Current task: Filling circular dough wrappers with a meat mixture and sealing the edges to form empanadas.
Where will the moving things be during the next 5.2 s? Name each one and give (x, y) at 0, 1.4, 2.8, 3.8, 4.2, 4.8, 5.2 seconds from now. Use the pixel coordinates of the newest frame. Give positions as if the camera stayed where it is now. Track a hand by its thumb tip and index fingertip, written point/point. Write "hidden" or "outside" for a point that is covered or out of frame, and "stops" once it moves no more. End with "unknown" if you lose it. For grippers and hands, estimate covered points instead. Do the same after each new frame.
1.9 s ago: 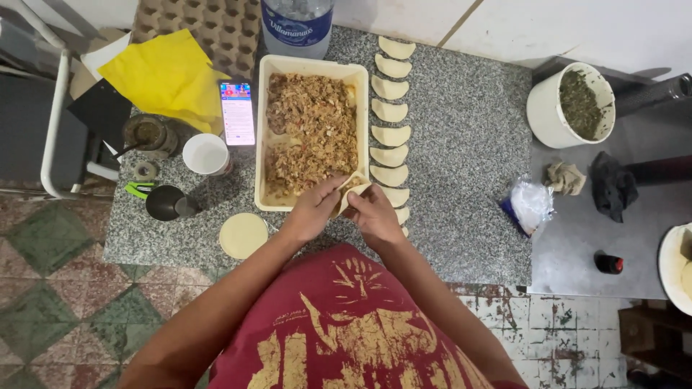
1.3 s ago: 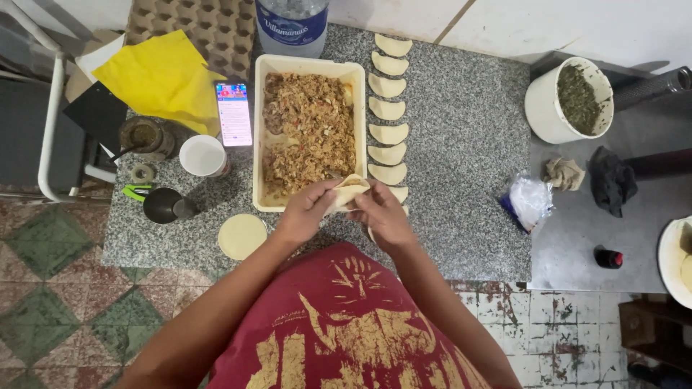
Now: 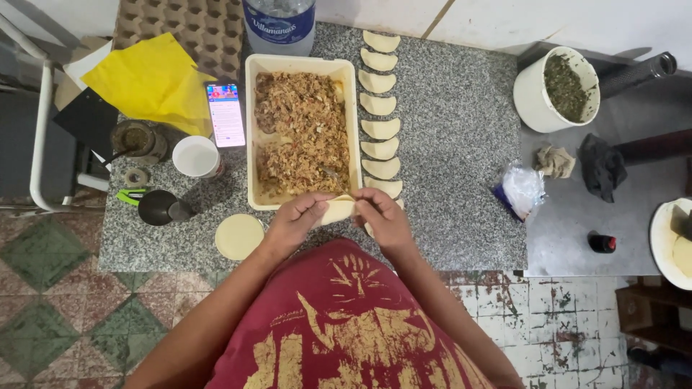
folded empanada: (338, 210) (337, 217) (342, 214) (368, 221) (406, 225) (422, 255) (413, 257)
left hand: (323, 201)/(334, 196) (333, 208)/(334, 205) (333, 209)/(331, 205) (354, 230)/(354, 206) (392, 228)/(390, 220) (412, 253)/(411, 250) (408, 262)/(406, 254)
right hand: (357, 206)/(354, 198) (340, 209)/(336, 207) (346, 206)/(342, 204) (378, 211)/(375, 216) (412, 215)/(410, 221) (424, 249)/(426, 253) (422, 256)/(419, 255)

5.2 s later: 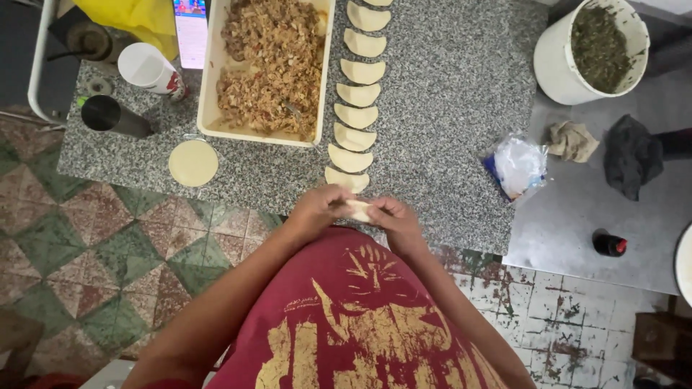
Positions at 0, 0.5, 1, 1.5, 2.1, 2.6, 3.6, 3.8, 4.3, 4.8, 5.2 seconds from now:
folded empanada: (359, 210) (350, 211) (348, 207) (343, 206) stops
round dough wrapper: (194, 163) (194, 163) (194, 163) (194, 163) (194, 163) (194, 163) (197, 185) (207, 173) (201, 161) (188, 132) (186, 148)
left hand: (351, 213)/(353, 206) (344, 227)/(346, 219) (333, 203)/(329, 198) (324, 194)/(323, 191) (329, 194)/(326, 185) (318, 202)/(316, 187) (205, 206)/(211, 194) (201, 183)/(207, 175) (181, 154)/(179, 144) (152, 120)/(196, 126) (163, 131)/(175, 136)
right hand: (367, 209)/(367, 209) (356, 217)/(356, 209) (366, 206)/(368, 197) (362, 204)/(365, 192) (363, 201)/(368, 190) (387, 243)/(390, 231) (280, 217)/(284, 203) (262, 200)/(271, 181) (198, 158)/(214, 150) (198, 152)/(205, 143) (191, 134)/(215, 113)

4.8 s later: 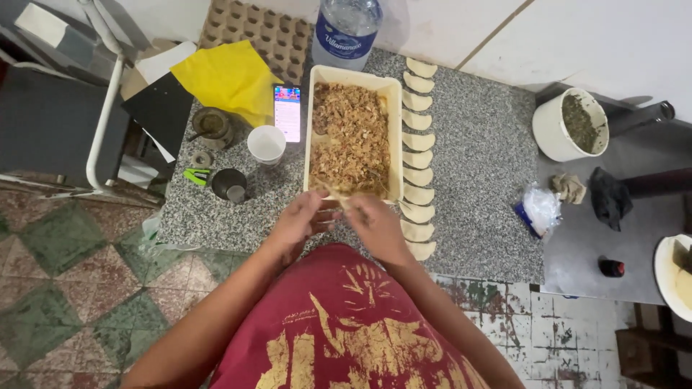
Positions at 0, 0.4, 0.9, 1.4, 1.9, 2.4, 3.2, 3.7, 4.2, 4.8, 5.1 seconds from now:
round dough wrapper: (334, 197) (342, 210) (345, 223) (411, 220) (551, 270) (585, 337) (493, 244) (356, 227) (306, 208) (302, 204) (298, 203)
metal spoon: (375, 175) (375, 175) (375, 175) (375, 175) (375, 175) (375, 175) (375, 175) (375, 175) (380, 168) (361, 187) (359, 180)
clear plastic separator film: hidden (336, 184) (354, 199) (402, 243) (488, 208) (533, 210) hidden hidden hidden hidden hidden
left hand: (321, 189)/(331, 191) (330, 198)/(332, 200) (339, 204)/(341, 207) (409, 235)/(409, 230) (473, 198)/(474, 201) (526, 231)/(530, 220) (464, 214)/(480, 214) (335, 203)/(359, 200) (284, 194)/(306, 190) (283, 192)/(305, 189) (281, 190)/(302, 187)
right hand: (344, 213)/(344, 205) (355, 199)/(360, 181) (364, 215)/(376, 196) (411, 233)/(407, 225) (548, 278)/(544, 265) (579, 354)/(576, 338) (493, 244)/(482, 218) (392, 196)/(390, 189) (394, 189)/(392, 184) (375, 195)/(369, 194) (376, 192)/(369, 189)

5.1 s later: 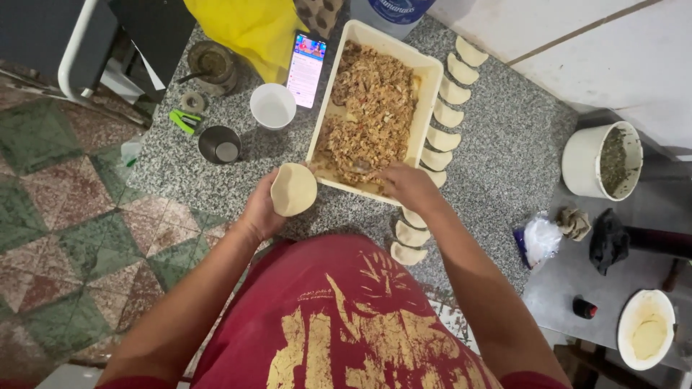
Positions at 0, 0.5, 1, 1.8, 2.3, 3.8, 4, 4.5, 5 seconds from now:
round dough wrapper: (294, 189) (296, 189) (308, 166) (362, 145) (357, 153) (353, 154) (352, 155) (351, 152) (290, 169)
metal spoon: (367, 168) (359, 179) (377, 162) (361, 151) (369, 152) (366, 150) (365, 151) (352, 163) (358, 172)
left hand: (278, 165)/(303, 165) (281, 166)/(305, 167) (294, 142)/(316, 141) (341, 120)/(362, 125) (338, 126)/(365, 127) (335, 127)/(362, 129) (334, 125)/(360, 126) (331, 127)/(359, 127) (270, 147)/(297, 146)
right hand: (382, 186)/(375, 180) (370, 192)/(365, 186) (391, 178)/(385, 167) (373, 198)/(372, 168) (384, 199)/(378, 174) (379, 202)/(375, 172) (376, 200)/(372, 173) (370, 209)/(362, 183) (382, 195)/(371, 183)

